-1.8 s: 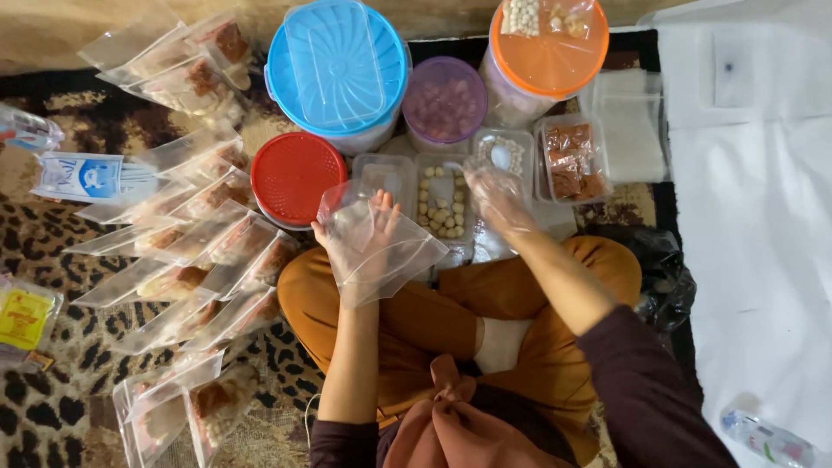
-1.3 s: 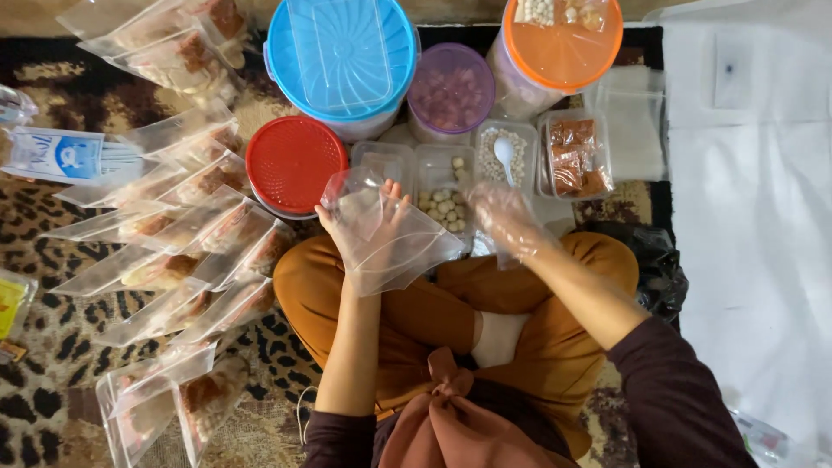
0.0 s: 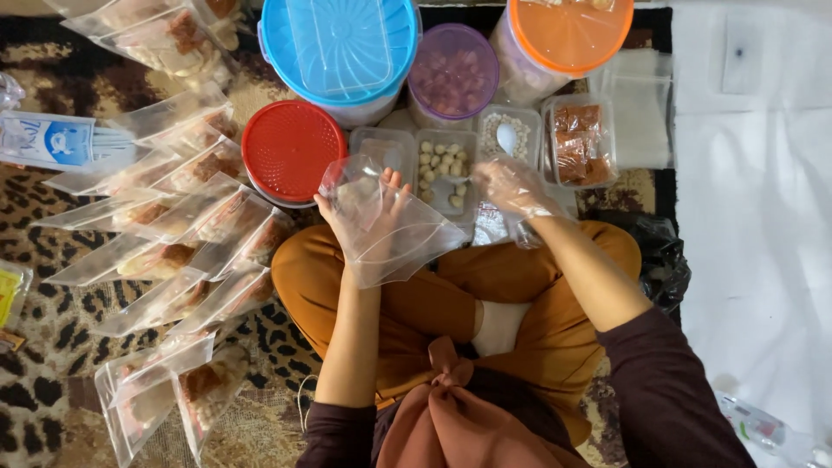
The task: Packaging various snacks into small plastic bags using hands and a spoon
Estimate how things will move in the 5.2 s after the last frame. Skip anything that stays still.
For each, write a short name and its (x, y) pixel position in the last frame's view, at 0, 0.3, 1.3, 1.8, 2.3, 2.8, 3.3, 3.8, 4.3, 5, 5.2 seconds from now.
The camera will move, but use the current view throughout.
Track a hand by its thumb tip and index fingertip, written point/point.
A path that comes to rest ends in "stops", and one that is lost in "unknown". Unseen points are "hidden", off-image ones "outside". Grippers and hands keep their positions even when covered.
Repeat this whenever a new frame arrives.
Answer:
clear zip bag: (383, 224) (384, 224) (385, 224) (384, 223) (383, 226) (385, 223) (385, 222) (387, 226) (396, 229) (420, 223) (418, 224)
white plastic spoon: (473, 177) (472, 173) (466, 156) (472, 158) (478, 160) (485, 162) (464, 167) (467, 192) (472, 199) (511, 259) (492, 258)
small round snack ball: hidden hidden hidden hidden hidden hidden hidden hidden hidden (474, 254) (455, 253)
left hand: (312, 190)/(372, 178) (315, 189)/(375, 176) (316, 190)/(377, 174) (316, 186)/(375, 172) (316, 188)/(377, 173) (319, 186)/(377, 173) (318, 185)/(378, 173) (313, 191)/(372, 169) (327, 206)/(375, 188) (363, 191)/(396, 183) (364, 194)/(399, 186)
right hand: (476, 179)/(476, 177) (469, 196)/(472, 202) (479, 177)/(473, 165) (495, 196)/(491, 200) (452, 210)/(453, 195) (500, 176)/(493, 158) (479, 181)/(461, 166) (466, 201)/(449, 186) (486, 210)/(470, 194) (530, 269)/(518, 257) (514, 271)/(505, 263)

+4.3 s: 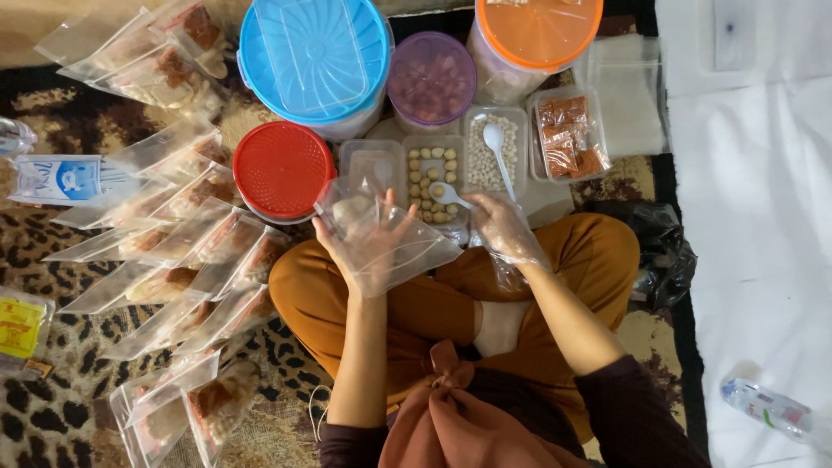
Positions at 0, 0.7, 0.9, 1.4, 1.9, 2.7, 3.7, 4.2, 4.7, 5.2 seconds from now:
clear zip bag: (380, 237) (408, 229) (405, 230) (409, 228) (411, 237) (414, 237) (413, 231) (411, 232) (394, 234) (392, 224)
white plastic spoon: (459, 200) (482, 260) (466, 260) (435, 234) (443, 270) (450, 257) (428, 256) (426, 251) (552, 226) (378, 69)
small round snack ball: hidden (445, 257) (430, 257) hidden hidden hidden (406, 237) (374, 200) (353, 199) (350, 200)
left hand: (310, 220)/(356, 199) (347, 203)/(381, 191) (348, 205)/(384, 194) (369, 209)/(403, 195) (371, 218)/(403, 195) (382, 224)/(410, 193) (384, 220)/(411, 194) (381, 218)/(415, 195) (339, 215)/(377, 195) (334, 222)/(369, 207)
right hand: (474, 210)/(456, 196) (501, 269)/(488, 258) (488, 271)/(479, 264) (469, 253)/(473, 255) (458, 306)/(460, 303) (462, 295)/(461, 292) (466, 293)/(448, 285) (461, 274)/(434, 268) (668, 204)/(643, 199) (308, 102)/(316, 109)

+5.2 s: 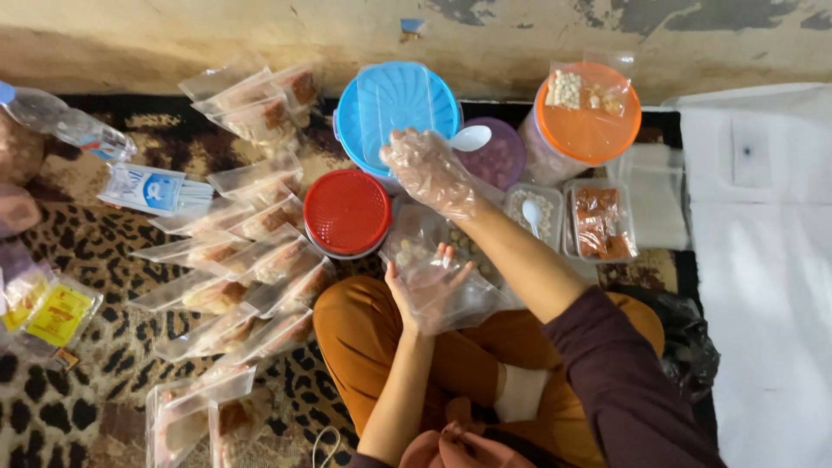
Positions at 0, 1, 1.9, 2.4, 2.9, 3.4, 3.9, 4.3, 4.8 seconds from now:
clear zip bag: (439, 273) (439, 277) (438, 274) (440, 274) (436, 272) (419, 273) (413, 278) (415, 279) (420, 279)
white plastic spoon: (455, 143) (479, 150) (458, 149) (449, 143) hidden hidden hidden hidden hidden
clear rectangular lid: (395, 114) (398, 111) (364, 112) (346, 146) (402, 135) (492, 251) (470, 242) stops
left hand: (388, 263)/(421, 254) (396, 256)/(436, 246) (396, 254)/(434, 244) (390, 254)/(427, 243) (388, 255)/(419, 247) (372, 250)/(403, 238) stops
right hand: (392, 160)/(396, 166) (387, 120)/(435, 95) (368, 136)/(403, 94) (367, 171)/(368, 102) (428, 127)/(430, 129) (525, 263)/(526, 250) (497, 267)/(501, 233) (492, 258)/(504, 230) (506, 245)/(494, 233)

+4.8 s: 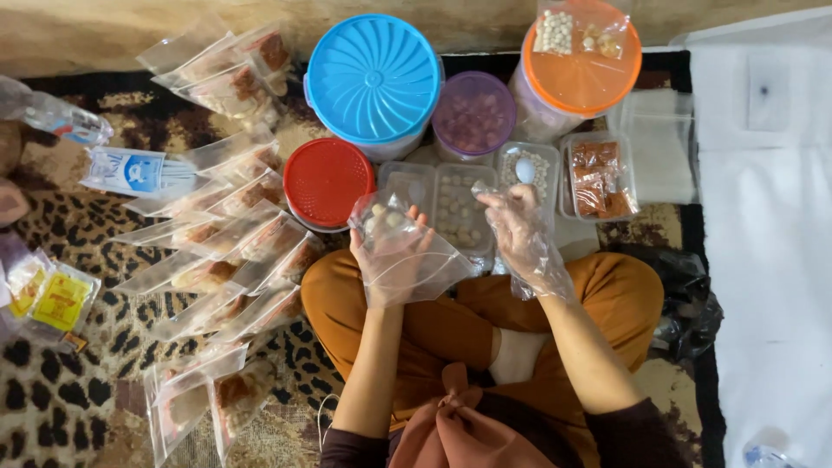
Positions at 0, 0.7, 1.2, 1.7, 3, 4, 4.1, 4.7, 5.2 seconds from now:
clear zip bag: (403, 251) (411, 254) (422, 253) (413, 274) (418, 233) (427, 242) stops
round blue lid: (373, 78) (373, 78) (373, 78) (373, 78) (373, 78) (373, 78) (373, 78) (364, 54) (386, 2)
small round snack ball: (378, 211) (376, 209) (395, 221) (388, 229) (408, 187) stops
left hand: (349, 230)/(384, 213) (356, 228)/(389, 208) (387, 237)/(407, 219) (366, 236)/(383, 235) (388, 245)/(431, 220) (398, 241)/(412, 225) stops
right hand: (491, 211)/(478, 199) (469, 184)/(470, 123) (460, 312)/(451, 310) (455, 335)/(438, 337) (399, 304)/(383, 270) (410, 135)/(412, 131) (413, 133)/(416, 129) (414, 94)/(406, 87) (419, 50)/(415, 65)

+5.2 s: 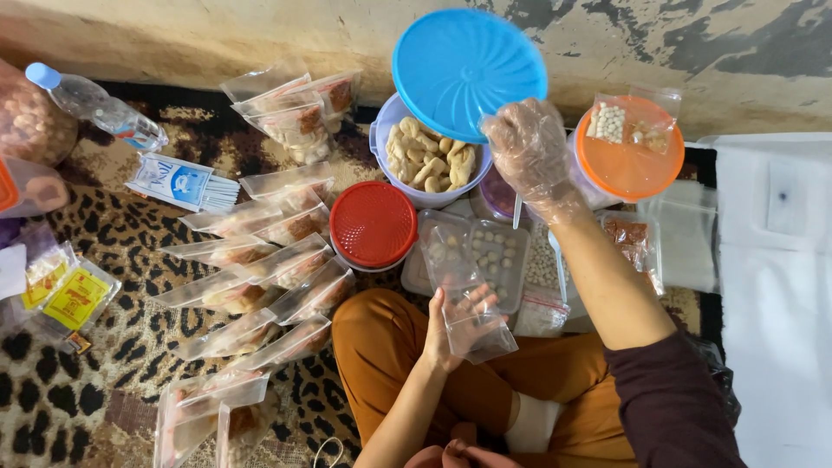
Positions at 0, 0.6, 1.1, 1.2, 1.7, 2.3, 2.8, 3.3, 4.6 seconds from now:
round blue lid: (469, 75) (638, 127) stops
left hand: (440, 289)/(451, 272) (436, 289)/(449, 272) (442, 288)/(456, 279) (442, 287)/(456, 277) (439, 284)/(477, 278) (442, 281)/(451, 265) (441, 280)/(448, 264) (420, 275)/(448, 268) (414, 269)/(441, 268)
right hand: (495, 122)/(491, 135) (627, 167)/(624, 168) (577, 170)/(589, 154) (539, 162)/(536, 146) (425, 149)/(424, 132) (432, 111)/(441, 111) (422, 173)/(422, 170) (432, 166)/(417, 166) (451, 134)/(439, 118)

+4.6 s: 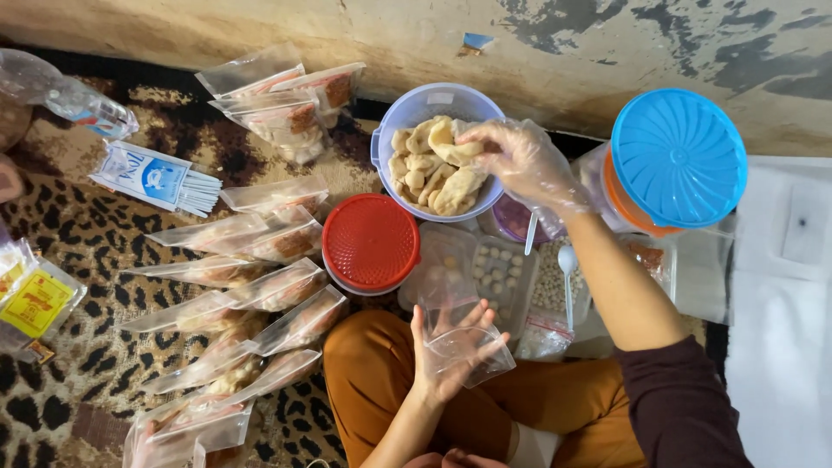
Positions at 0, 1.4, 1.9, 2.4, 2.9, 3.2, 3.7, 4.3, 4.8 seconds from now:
clear zip bag: (462, 325) (459, 324) (507, 376) (500, 413) (506, 392) (501, 388) (498, 370) (469, 312) (448, 307)
small round snack ball: (451, 263) hidden (500, 326) (482, 361) (489, 340) (498, 339) (484, 300) (451, 257) (441, 233)
flat oval cracker: (452, 146) (519, 403) (504, 374) (501, 406) (504, 388) (498, 369) (483, 329) (451, 283) (439, 262)
left hand: (418, 305)/(448, 306) (426, 312)/(447, 303) (512, 398)/(536, 374) (463, 375)/(489, 349) (464, 349)/(482, 324) (462, 343)/(491, 330) (454, 299)/(483, 300) (397, 247)/(451, 259) (371, 236)/(437, 239)
right hand: (472, 161)/(458, 141) (544, 429)/(538, 416) (510, 436)/(503, 399) (510, 457)/(514, 412) (497, 427)/(498, 401) (499, 422)/(494, 397) (518, 441)/(501, 400) (570, 250)/(554, 229) (415, 203)/(416, 164)

